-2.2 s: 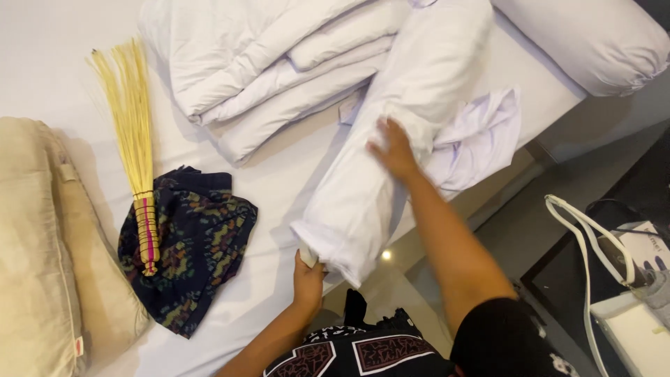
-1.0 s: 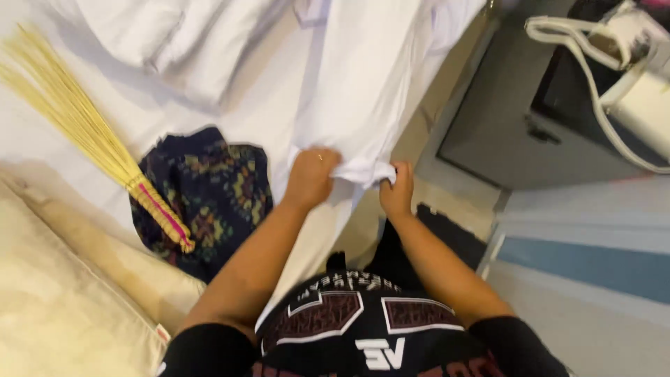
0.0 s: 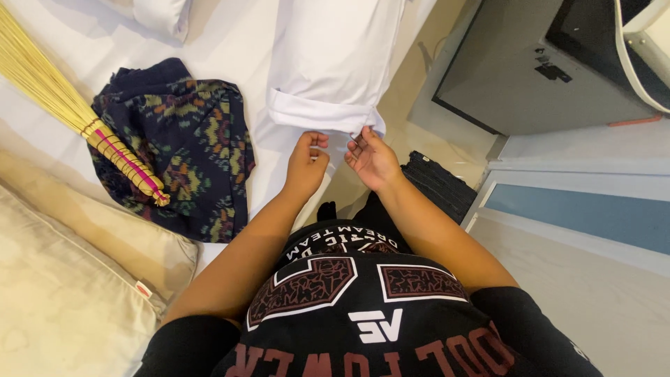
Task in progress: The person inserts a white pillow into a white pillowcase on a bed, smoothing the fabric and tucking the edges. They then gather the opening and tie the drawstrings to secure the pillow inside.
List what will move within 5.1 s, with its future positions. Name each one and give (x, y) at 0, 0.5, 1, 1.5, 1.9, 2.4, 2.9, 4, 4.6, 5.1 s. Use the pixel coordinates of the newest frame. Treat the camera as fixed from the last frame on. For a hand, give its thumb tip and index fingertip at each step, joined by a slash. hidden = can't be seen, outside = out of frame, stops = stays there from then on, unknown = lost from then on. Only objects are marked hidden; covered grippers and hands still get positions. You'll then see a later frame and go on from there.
white bolster pillow in drawstring pillowcase: (333, 54) (332, 57) (327, 64) (323, 65) (333, 61) (362, 35) (370, 27) outside outside outside
left hand: (323, 157)/(325, 140) (345, 120)/(348, 132) (365, 141)/(362, 154) (354, 142)/(357, 148) (347, 151)/(351, 162) (355, 200)/(346, 207) (340, 191)/(335, 200) (271, 232)/(265, 242) (280, 153)/(257, 129) (294, 95)/(299, 108)
right hand: (367, 128)/(366, 132) (365, 125)/(368, 138) (359, 146)/(354, 159) (331, 198)/(335, 199) (363, 149)/(351, 146) (376, 100)/(367, 104) (385, 101)/(376, 110) (322, 97)/(312, 87) (293, 75)/(291, 66) (297, 87)/(285, 78)

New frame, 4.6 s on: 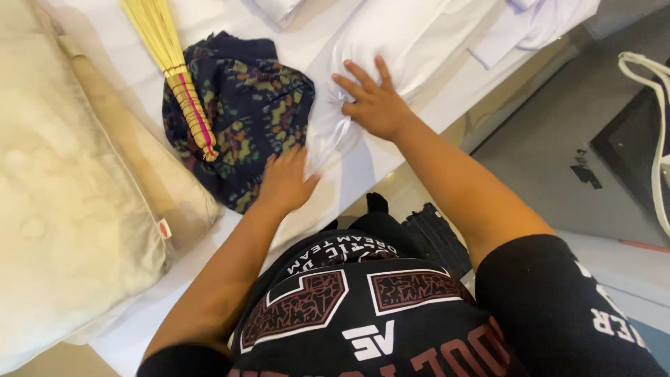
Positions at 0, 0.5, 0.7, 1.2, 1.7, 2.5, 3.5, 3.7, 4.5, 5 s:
white bolster pillow in drawstring pillowcase: (408, 37) (406, 38) (403, 37) (407, 39) (409, 46) (425, 26) outside outside outside outside
left hand: (317, 176)/(303, 151) (344, 133)/(344, 146) (341, 139)/(345, 152) (348, 157)/(355, 165) (363, 143)/(364, 127) (364, 154)/(372, 143) (601, 47)/outside outside/(645, 20) (557, 51)/(537, 53) (564, 42)/(541, 52)
right hand: (349, 117)/(350, 109) (349, 127)/(342, 117) (354, 128)/(339, 116) (347, 134)/(345, 129) (372, 119)/(362, 123) (375, 113)/(366, 117) (612, 13)/(575, 27) outside outside (570, 35)/(565, 16)

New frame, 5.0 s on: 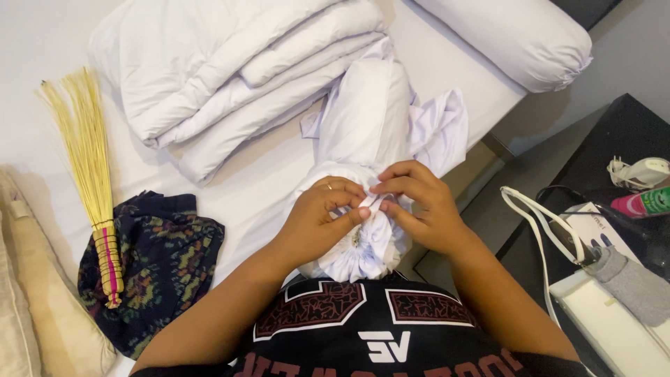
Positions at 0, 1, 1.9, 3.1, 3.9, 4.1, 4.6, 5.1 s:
white bolster pillow in drawstring pillowcase: (358, 152) (367, 156) (362, 155) (373, 136) (373, 156) stops
left hand: (370, 215)/(361, 218) (358, 205)/(378, 183) (377, 209)/(373, 193) (407, 214)/(404, 192) (397, 223)/(403, 221) (390, 226)/(396, 227) (387, 234)/(387, 239) (376, 248)/(372, 270)
right hand: (381, 206)/(375, 192) (441, 197)/(430, 189) (397, 213)/(403, 171) (406, 197)/(429, 181) (410, 202)/(421, 200) (399, 217)/(415, 209) (396, 234)/(408, 227) (404, 257)/(405, 259)

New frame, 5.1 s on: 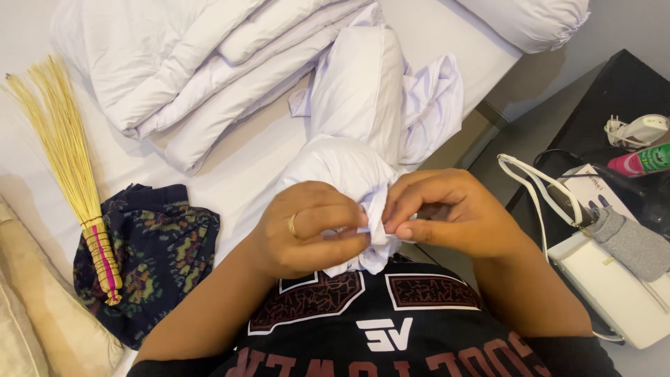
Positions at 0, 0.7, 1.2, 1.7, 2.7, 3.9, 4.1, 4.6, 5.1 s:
left hand: (366, 226)/(364, 248) (269, 255)/(271, 270) (284, 260)/(274, 258) (303, 232)/(320, 245) (344, 236)/(360, 146) (369, 217)/(361, 237) (369, 217)/(372, 239) (373, 239)/(369, 229) (367, 225)/(362, 213)
right hand: (396, 233)/(397, 235) (440, 190)/(438, 186) (443, 210)/(433, 220) (452, 191)/(449, 212) (395, 248)/(402, 236) (396, 229)/(394, 224) (382, 209)/(388, 210) (384, 214)/(377, 206) (402, 228)/(384, 218)

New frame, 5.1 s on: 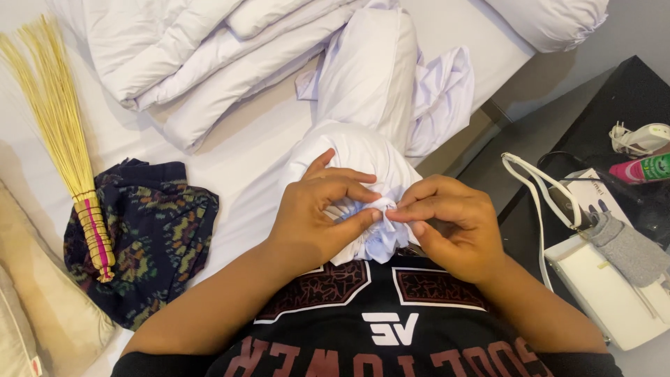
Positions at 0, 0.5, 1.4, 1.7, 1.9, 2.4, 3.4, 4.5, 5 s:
left hand: (374, 223)/(370, 210) (377, 212)/(373, 200) (377, 213)/(368, 208) (391, 216)/(391, 199) (388, 212)/(387, 199) (373, 202)/(375, 193) (367, 211)/(384, 226) (349, 232)/(351, 215) (376, 244)/(361, 173)
right hand: (410, 228)/(393, 217) (395, 230)/(389, 211) (414, 217)/(408, 201) (408, 230)/(422, 216) (414, 236)/(411, 220) (385, 240)/(382, 213) (378, 248)/(392, 208) (375, 212)/(387, 226) (386, 220)/(390, 223)

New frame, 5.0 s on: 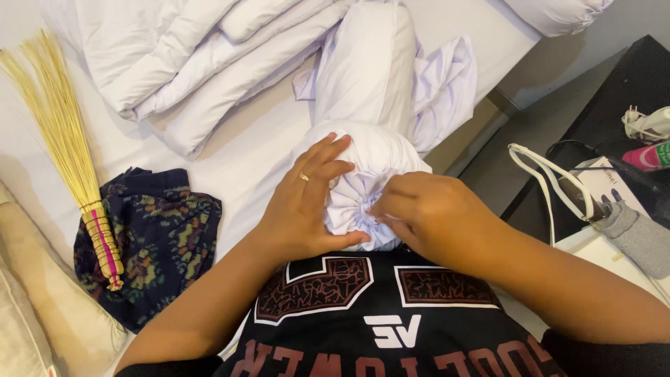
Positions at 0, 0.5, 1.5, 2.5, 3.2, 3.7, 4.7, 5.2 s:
left hand: (375, 238)/(354, 166) (375, 213)/(349, 181) (375, 209)/(349, 219) (363, 211)/(341, 220) (349, 212)/(328, 226) (351, 215)/(316, 213) (349, 216)/(330, 225) (362, 212)/(343, 223)
right hand: (383, 214)/(388, 216) (375, 192)/(388, 190) (374, 194)/(382, 195) (367, 192)/(373, 190) (357, 196)/(369, 195) (358, 207)/(360, 197) (358, 216)/(366, 221) (345, 199)/(363, 197)

